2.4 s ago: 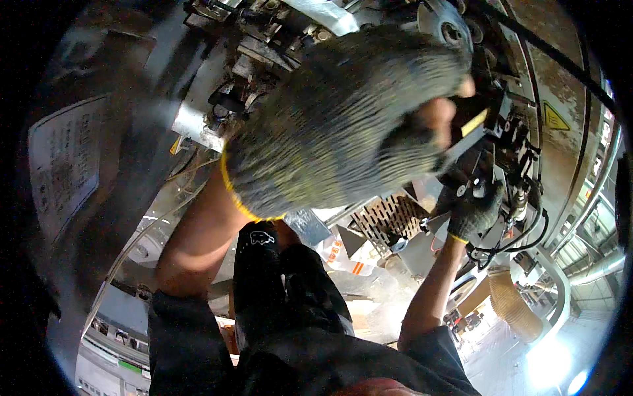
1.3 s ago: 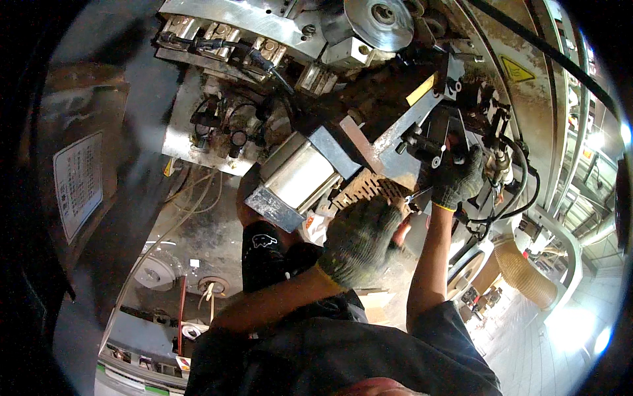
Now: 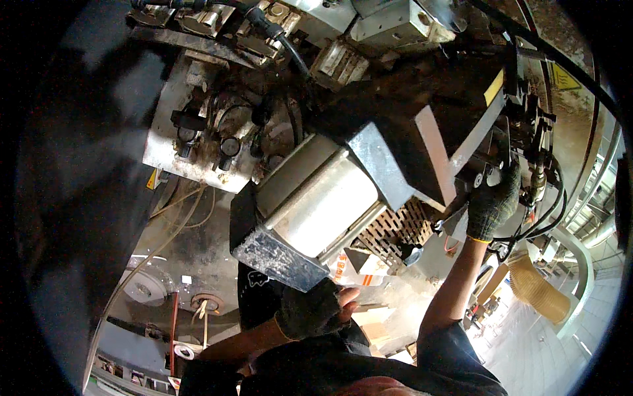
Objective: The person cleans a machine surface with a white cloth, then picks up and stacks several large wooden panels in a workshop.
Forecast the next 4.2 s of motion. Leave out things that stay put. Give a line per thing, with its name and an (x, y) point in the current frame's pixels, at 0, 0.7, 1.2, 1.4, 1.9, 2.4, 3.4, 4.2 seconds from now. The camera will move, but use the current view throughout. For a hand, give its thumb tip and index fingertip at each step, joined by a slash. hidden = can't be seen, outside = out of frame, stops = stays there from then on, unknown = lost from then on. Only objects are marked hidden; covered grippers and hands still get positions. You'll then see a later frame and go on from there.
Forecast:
left hand: (354, 307)/(353, 293) (377, 336)/(386, 318) (493, 8)/outside (470, 10)/(457, 2) (470, 9)/(462, 1) (471, 6)/outside (472, 15)/(466, 9) (478, 16)/(463, 11)
right hand: (482, 167)/(511, 161) (481, 160)/(503, 160) (474, 146)/(487, 149) (476, 153)/(495, 159) (486, 164)/(499, 158) (483, 154)/(493, 149) (474, 158)/(498, 153) (478, 161)/(494, 153)

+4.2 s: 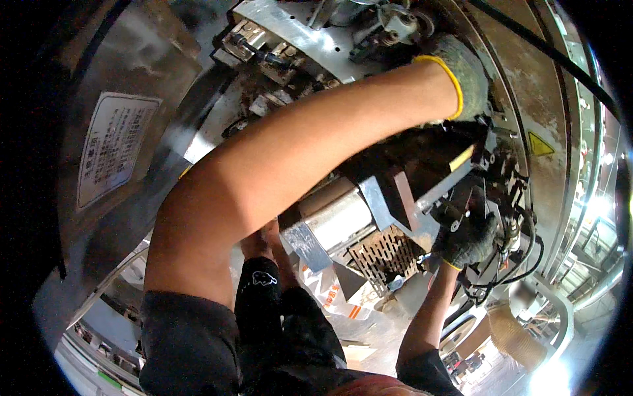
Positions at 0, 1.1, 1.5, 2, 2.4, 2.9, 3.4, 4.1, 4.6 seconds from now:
small slim metal hand tool: hidden (398, 261) (333, 304) (315, 299) (316, 278) (356, 265) hidden hidden hidden
left hand: (473, 93)/(464, 87) (385, 261)/(381, 259) (325, 304)/(319, 300) (306, 302)/(309, 295) (307, 283)/(309, 279) (353, 272)/(349, 271) (340, 280)/(339, 273) (392, 274)/(401, 261) (394, 249)/(403, 234)
right hand: (464, 211)/(479, 205) (453, 200)/(472, 202) (460, 206)/(477, 204) (456, 205)/(470, 198) (363, 315)/(385, 313) (246, 352)/(244, 352) (237, 351)/(236, 350) (256, 344)/(253, 339) (262, 344)/(260, 340)

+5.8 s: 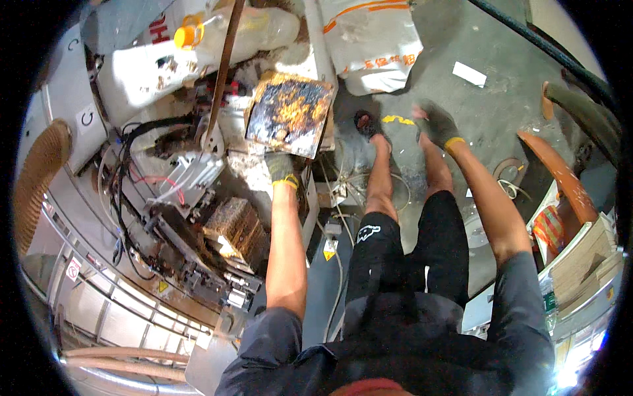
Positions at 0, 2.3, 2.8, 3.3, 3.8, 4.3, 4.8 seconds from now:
white sack with orange stripes: (371, 42) (386, 68) (382, 67) (382, 68) (379, 52) (416, 46) (420, 64)
crumpled white cloth: hidden outside (209, 14) (189, 36) (195, 32) stops
left hand: (279, 130)/(281, 125) outside (176, 44)/(166, 59) (194, 44)/(147, 63) (407, 99)/(405, 89) unknown
right hand: (419, 118)/(419, 107) (405, 88)/(422, 82) (407, 89)/(423, 82) (404, 91)/(422, 85) (437, 47)/(441, 44) (415, 99)/(411, 79) (398, 78)/(399, 74)

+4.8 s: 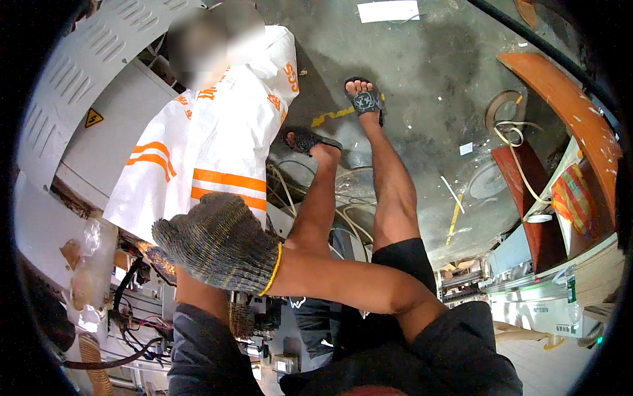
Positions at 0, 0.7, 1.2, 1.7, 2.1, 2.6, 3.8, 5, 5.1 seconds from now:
white sack with orange stripes: (218, 139) (211, 134) (216, 129) (213, 131) (207, 128) (181, 173) (159, 209) stops
white plastic bowl: hidden hidden hidden hidden hidden hidden (242, 372) (222, 335) (222, 336)
right hand: (174, 250)/(175, 235) (168, 241)/(173, 230) (165, 251)/(168, 237) (161, 255)/(160, 237) (172, 254)/(155, 222) (180, 272)/(159, 258) (225, 393)/(220, 364) (225, 343)/(211, 340) (226, 345)/(212, 341)

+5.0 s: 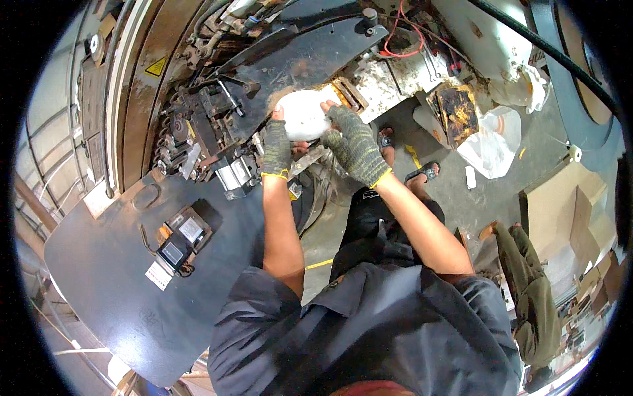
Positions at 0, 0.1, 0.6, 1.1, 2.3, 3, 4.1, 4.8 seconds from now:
white sack with orange stripes: (492, 142) (492, 142) (492, 142) (492, 142) (492, 142) (492, 142) (463, 134) (490, 131)
white plastic bowl: (303, 116) (304, 116) (336, 126) (403, 154) (492, 168) (485, 165) hidden hidden
left hand: (274, 106)/(294, 118) (275, 111)/(296, 119) (338, 154)/(314, 136) (341, 103)/(324, 89) (342, 110)/(324, 90) (322, 91)/(313, 105) (453, 154)/(454, 142) (453, 154)/(455, 143)
right hand: (331, 133)/(327, 104) (329, 135)/(327, 107) (347, 130)/(360, 99) (424, 157)/(424, 128) (502, 179)/(506, 166) (500, 174)/(503, 165) (469, 145)/(470, 132) (474, 155)/(486, 150)

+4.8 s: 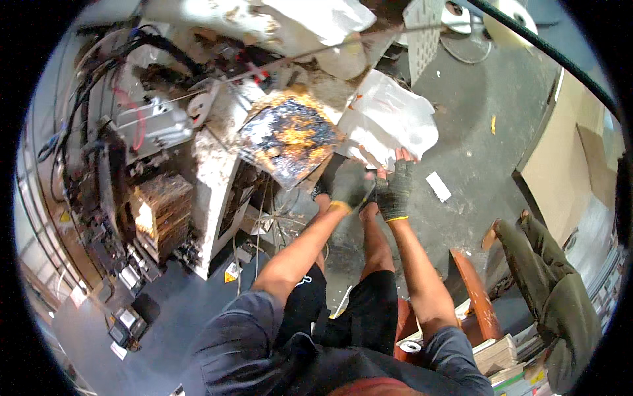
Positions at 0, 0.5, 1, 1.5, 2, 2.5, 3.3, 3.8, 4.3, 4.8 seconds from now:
rusty slotted metal lid: (288, 137) (277, 144) (274, 136) (132, 333) (123, 271) (122, 246) outside hidden hidden hidden
white sack with orange stripes: (389, 121) (385, 135) (385, 135) (385, 135) (385, 135) (385, 135) (385, 135) hidden hidden hidden
left hand: (366, 178)/(364, 162) (259, 145)/(287, 134) (257, 112)/(285, 100) (160, 293)/(161, 286) (161, 246)/(157, 244) (154, 218)/(152, 214) (489, 257)/(514, 233) unknown
right hand: (382, 169)/(398, 151) (368, 252)/(374, 242) (423, 290)/(428, 284) (441, 260)/(440, 260) (427, 251)/(427, 244) (423, 272)/(426, 264) (436, 277)/(437, 271) (548, 178)/(544, 177) (601, 102)/(598, 104) unknown

